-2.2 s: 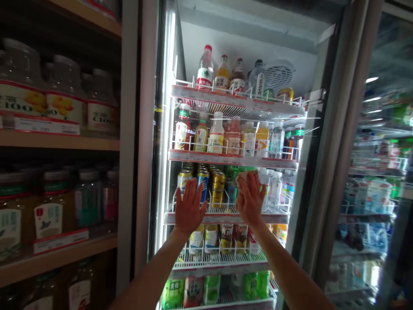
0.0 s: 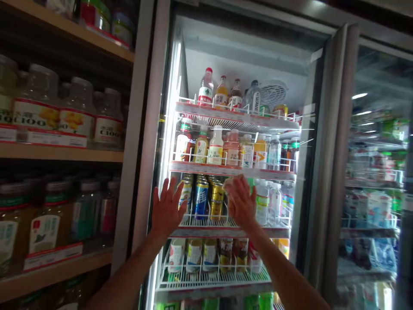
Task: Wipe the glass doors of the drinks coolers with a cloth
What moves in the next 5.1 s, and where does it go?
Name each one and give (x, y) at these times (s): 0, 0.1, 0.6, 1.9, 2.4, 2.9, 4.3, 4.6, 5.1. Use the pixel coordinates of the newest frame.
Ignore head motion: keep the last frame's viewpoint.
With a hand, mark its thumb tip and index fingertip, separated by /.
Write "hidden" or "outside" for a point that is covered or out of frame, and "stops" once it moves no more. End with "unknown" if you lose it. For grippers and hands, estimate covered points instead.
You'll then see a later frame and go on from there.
small beige wiping cloth: (233, 187) (262, 181) (226, 191) (272, 179) (263, 179) (213, 215) (226, 218) (229, 236) (280, 211)
right hand: (233, 196)/(230, 183) (243, 190)/(245, 176) (231, 199)/(228, 186) (268, 185)/(268, 172) (247, 192)/(249, 178) (214, 222)/(207, 212) (222, 238)/(214, 226) (232, 240)/(221, 233) (268, 228)/(272, 213)

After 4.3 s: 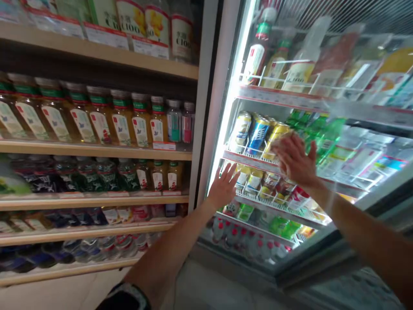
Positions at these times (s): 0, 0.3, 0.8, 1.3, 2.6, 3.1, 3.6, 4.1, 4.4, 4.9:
small beige wiping cloth: (286, 151) (283, 168) (374, 158) (392, 189) (345, 135) outside outside outside outside outside
left hand: (235, 188)/(241, 173) (250, 182)/(259, 168) (265, 175)/(274, 161) (279, 154)/(294, 135) (278, 134)/(289, 114) (277, 130)/(288, 111) (279, 69)/(289, 32) (278, 72)/(290, 32) stops
right hand: (276, 166)/(270, 155) (284, 172)/(276, 162) (339, 172)/(359, 158) (379, 181)/(412, 171) (338, 141)/(350, 121) (403, 109)/outside unknown

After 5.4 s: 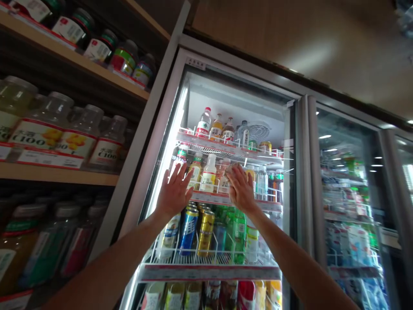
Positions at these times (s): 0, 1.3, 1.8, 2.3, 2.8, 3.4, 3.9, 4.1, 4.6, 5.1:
small beige wiping cloth: (234, 175) (254, 169) (233, 175) (239, 181) (262, 180) (240, 179) (230, 184) (229, 186) (222, 181) (222, 182)
left hand: (193, 188)/(194, 169) (193, 188)/(194, 171) (192, 187)/(195, 170) (192, 187)/(195, 170) (193, 187)/(195, 170) (193, 187)/(195, 170) (235, 195)/(235, 177) (231, 190)/(235, 180) (229, 193)/(229, 179) (223, 193)/(228, 183)
right hand: (237, 180)/(233, 168) (240, 176)/(241, 162) (234, 183)/(231, 170) (238, 188)/(235, 174) (252, 186)/(253, 171) (236, 184)/(239, 168) (243, 186)/(244, 168) (259, 184)/(265, 172) (259, 187)/(263, 174) (259, 187)/(263, 175)

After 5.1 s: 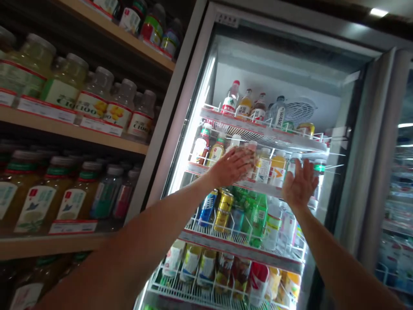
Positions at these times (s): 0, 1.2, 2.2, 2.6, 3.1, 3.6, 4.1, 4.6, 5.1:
small beige wiping cloth: (244, 161) (242, 169) (240, 180) (236, 180) (209, 157) (217, 177) (215, 158) (248, 201) (242, 167)
left hand: (244, 173)/(251, 163) (244, 182)/(254, 170) (238, 188)/(250, 176) (238, 190)/(249, 180) (216, 179)/(224, 163) (217, 192)/(231, 182) (218, 177)/(227, 164) (245, 211)/(257, 203) (248, 191)/(257, 180)

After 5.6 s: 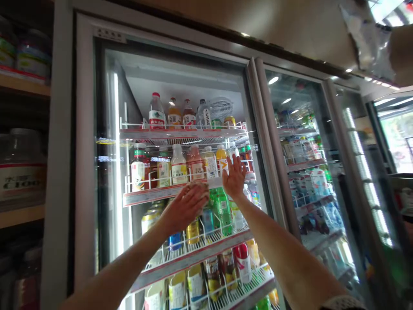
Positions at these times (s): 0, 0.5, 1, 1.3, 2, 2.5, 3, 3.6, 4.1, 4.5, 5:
small beige wiping cloth: (199, 191) (187, 188) (184, 194) (175, 187) (160, 201) (168, 222) (163, 189) (200, 210) (174, 175) (173, 168) (200, 197)
left hand: (199, 204)/(206, 191) (193, 204)/(201, 191) (190, 207)/(195, 194) (186, 206)/(190, 191) (168, 220)/(174, 203) (167, 237)/(178, 221) (176, 213)/(180, 196) (201, 221)/(210, 210) (187, 196)/(191, 181) (186, 186)/(190, 172) (203, 212)/(208, 199)

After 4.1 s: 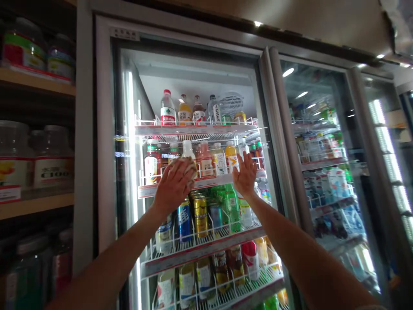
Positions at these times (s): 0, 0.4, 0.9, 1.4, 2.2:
small beige wiping cloth: (185, 170) (184, 162) (210, 192) (197, 188) (158, 187)
left hand: (198, 190)/(201, 176) (197, 180)/(200, 167) (213, 205)/(218, 193) (200, 204)/(208, 191) (167, 207)/(173, 192)

